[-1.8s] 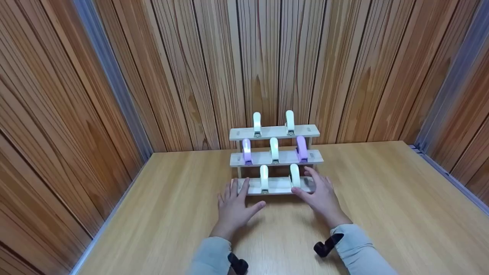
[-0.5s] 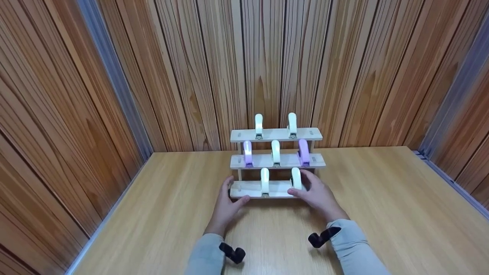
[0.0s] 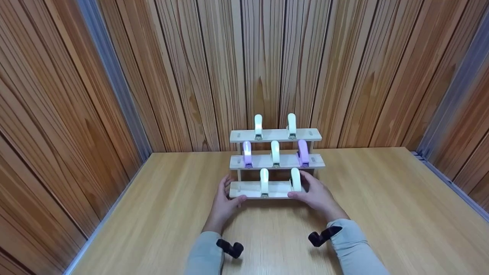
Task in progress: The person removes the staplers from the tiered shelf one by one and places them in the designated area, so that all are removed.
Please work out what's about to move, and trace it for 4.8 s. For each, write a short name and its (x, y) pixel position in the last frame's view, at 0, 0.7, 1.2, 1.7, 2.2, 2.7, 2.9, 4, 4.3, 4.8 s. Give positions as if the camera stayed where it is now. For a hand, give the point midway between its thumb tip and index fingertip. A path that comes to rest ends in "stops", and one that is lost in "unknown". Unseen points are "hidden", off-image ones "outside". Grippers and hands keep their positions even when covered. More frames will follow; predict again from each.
pale green stapler: (296, 180) (296, 180) (295, 180) (299, 180) (311, 182) (326, 186) (333, 185) (337, 182) (339, 179) (347, 175)
right hand: (297, 182) (297, 181) (297, 182) (300, 183) (312, 184) (327, 187) (333, 186) (337, 184) (340, 181) (347, 176)

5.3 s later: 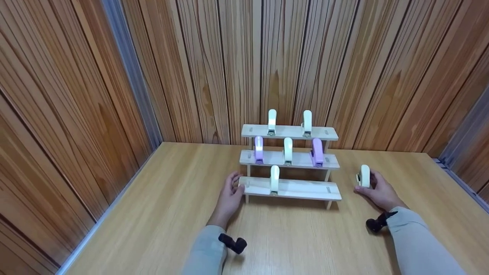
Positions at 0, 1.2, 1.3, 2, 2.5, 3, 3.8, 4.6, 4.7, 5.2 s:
right hand: (365, 177) (366, 182) (366, 182) (373, 180) (376, 182) (357, 184) (327, 189) (296, 190) (292, 190) (284, 189)

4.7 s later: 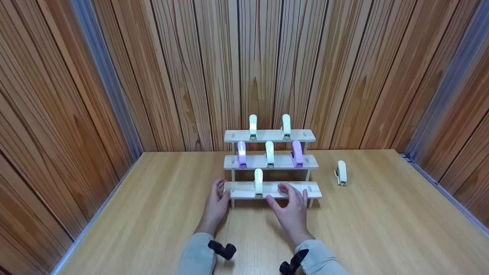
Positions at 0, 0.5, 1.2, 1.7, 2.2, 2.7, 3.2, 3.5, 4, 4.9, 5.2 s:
pale green stapler: (258, 182) (258, 182) (258, 182) (258, 182) (259, 181) (260, 182) (265, 183) (276, 183) (293, 183) (321, 183) (329, 183)
right hand: (276, 191) (268, 191) (262, 189) (262, 187) (265, 185) (268, 186) (273, 186) (284, 187) (301, 188) (330, 187) (338, 187)

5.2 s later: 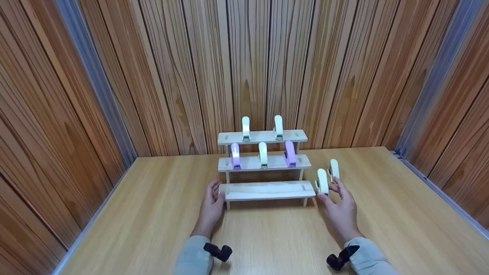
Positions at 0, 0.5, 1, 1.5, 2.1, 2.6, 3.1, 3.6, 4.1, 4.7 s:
pale green stapler: (322, 182) (338, 180) (347, 180) (351, 179) (358, 176) (358, 175) stops
right hand: (331, 185) (347, 183) (356, 182) (360, 182) (366, 178) (366, 177) (366, 177) (365, 174) (368, 171) (339, 167)

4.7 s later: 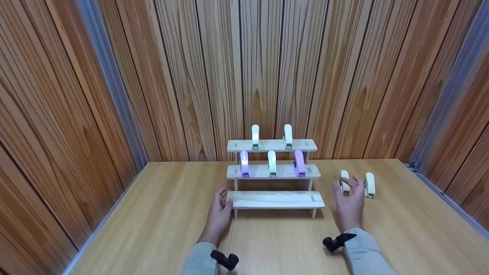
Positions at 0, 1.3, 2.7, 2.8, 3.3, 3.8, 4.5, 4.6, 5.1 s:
purple stapler: (300, 163) (299, 162) (303, 164) (305, 164) (316, 167) (327, 171) (335, 181) (336, 182) (336, 186)
right hand: (349, 178) (313, 167) (313, 166) (315, 166) (326, 171) (337, 175) (345, 184) (345, 185) (346, 190)

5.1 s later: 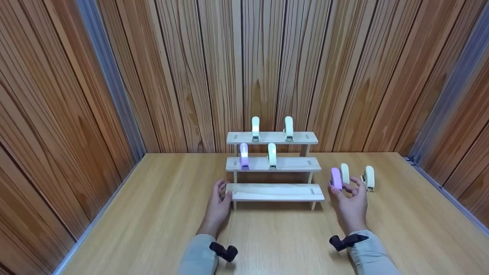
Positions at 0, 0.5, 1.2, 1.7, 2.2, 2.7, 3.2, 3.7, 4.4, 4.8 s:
right hand: (345, 183) (344, 186) (342, 190) (342, 190) (348, 178) (330, 167) (302, 165) (291, 165) (279, 164) (279, 162)

